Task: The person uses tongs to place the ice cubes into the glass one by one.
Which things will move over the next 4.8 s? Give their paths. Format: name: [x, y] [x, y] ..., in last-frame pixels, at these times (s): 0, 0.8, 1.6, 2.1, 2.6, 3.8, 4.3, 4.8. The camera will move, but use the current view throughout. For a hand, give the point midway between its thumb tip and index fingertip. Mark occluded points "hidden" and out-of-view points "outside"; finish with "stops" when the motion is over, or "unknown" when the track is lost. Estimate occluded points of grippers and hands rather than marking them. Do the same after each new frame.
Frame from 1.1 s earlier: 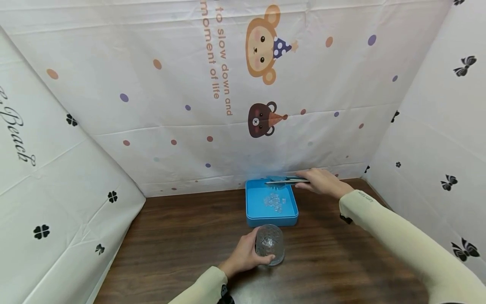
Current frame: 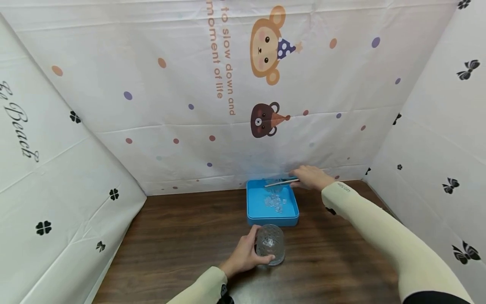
metal tongs: [284, 182] [281, 185] [282, 185] [283, 180] [286, 181] [289, 192] [292, 209] [292, 216]
clear ice cube: hidden hidden [273, 196] [269, 187] [270, 187] [272, 199] [272, 216] [271, 224]
right hand: [292, 183] [289, 187] [290, 188] [291, 183] [297, 186] [306, 200] [310, 217] [312, 224]

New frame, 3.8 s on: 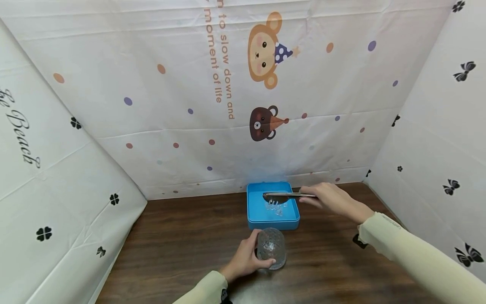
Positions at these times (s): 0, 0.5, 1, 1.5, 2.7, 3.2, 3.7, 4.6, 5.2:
metal tongs: [289, 195] [292, 212] [293, 219] [293, 220] [287, 199] [282, 188] [282, 183] [280, 189] [279, 191]
clear ice cube: [272, 203] [272, 220] [272, 227] [270, 243] hidden hidden hidden hidden hidden
right hand: [306, 203] [311, 220] [312, 227] [309, 227] [300, 204] [292, 189] [292, 185] [289, 191] [289, 193]

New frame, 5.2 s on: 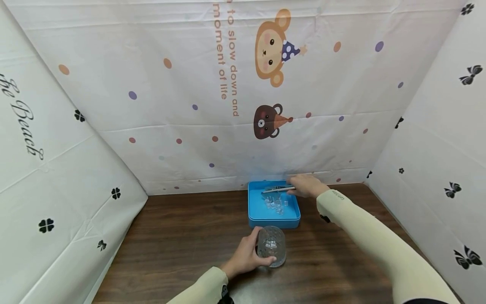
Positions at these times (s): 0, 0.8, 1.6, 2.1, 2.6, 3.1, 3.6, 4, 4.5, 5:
metal tongs: [280, 189] [280, 190] [279, 190] [281, 185] [284, 179] [288, 182] [289, 184] [290, 196] [292, 211] [291, 216]
clear ice cube: hidden hidden [270, 200] [268, 193] [267, 186] [271, 187] [272, 190] [273, 203] [273, 219] [272, 226]
right hand: [290, 192] [290, 193] [288, 192] [290, 189] [294, 185] [301, 189] [305, 192] [307, 204] [310, 220] [310, 225]

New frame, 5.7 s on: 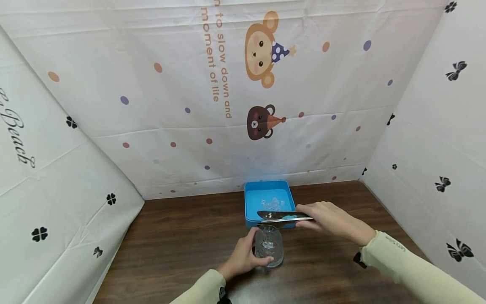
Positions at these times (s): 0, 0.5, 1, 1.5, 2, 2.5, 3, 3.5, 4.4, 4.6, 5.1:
metal tongs: [286, 217] [285, 207] [283, 193] [281, 186] [280, 186] [276, 186] [272, 188] [272, 190] [272, 191] [273, 190] [278, 187]
right hand: [300, 224] [299, 214] [294, 196] [291, 187] [289, 185] [284, 186] [280, 188] [281, 190] [281, 191] [282, 191] [288, 191]

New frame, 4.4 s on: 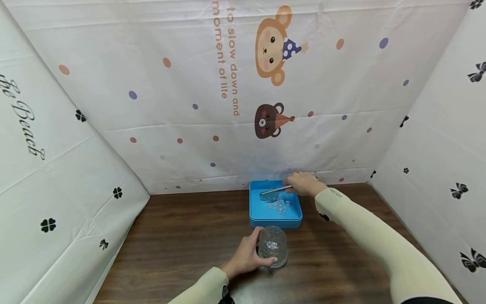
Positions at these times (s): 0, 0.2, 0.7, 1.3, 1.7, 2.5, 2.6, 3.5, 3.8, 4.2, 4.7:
metal tongs: [278, 191] [279, 190] [285, 188] [289, 188] [292, 189] [294, 193] [294, 196] [294, 217] [294, 219] stops
clear ice cube: [270, 201] [270, 200] [271, 195] [273, 193] [275, 194] [277, 198] [276, 202] [274, 225] [274, 227] stops
right hand: [287, 191] [288, 192] [294, 191] [304, 195] [306, 197] [310, 202] [310, 205] [313, 227] [313, 229] stops

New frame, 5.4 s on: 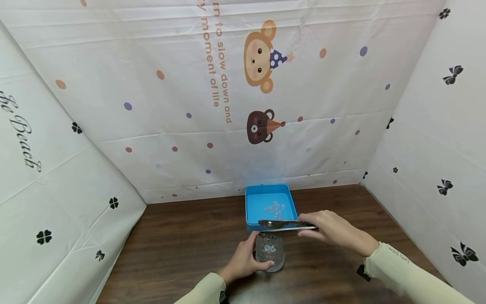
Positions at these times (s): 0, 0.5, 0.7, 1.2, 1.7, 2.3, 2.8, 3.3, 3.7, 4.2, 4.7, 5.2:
metal tongs: [288, 225] [287, 226] [287, 226] [288, 216] [291, 202] [290, 190] [291, 186] [291, 187] [287, 190] [285, 193] stops
right hand: [301, 233] [300, 233] [301, 233] [300, 219] [303, 208] [303, 196] [301, 187] [299, 188] [295, 191] [294, 194] stops

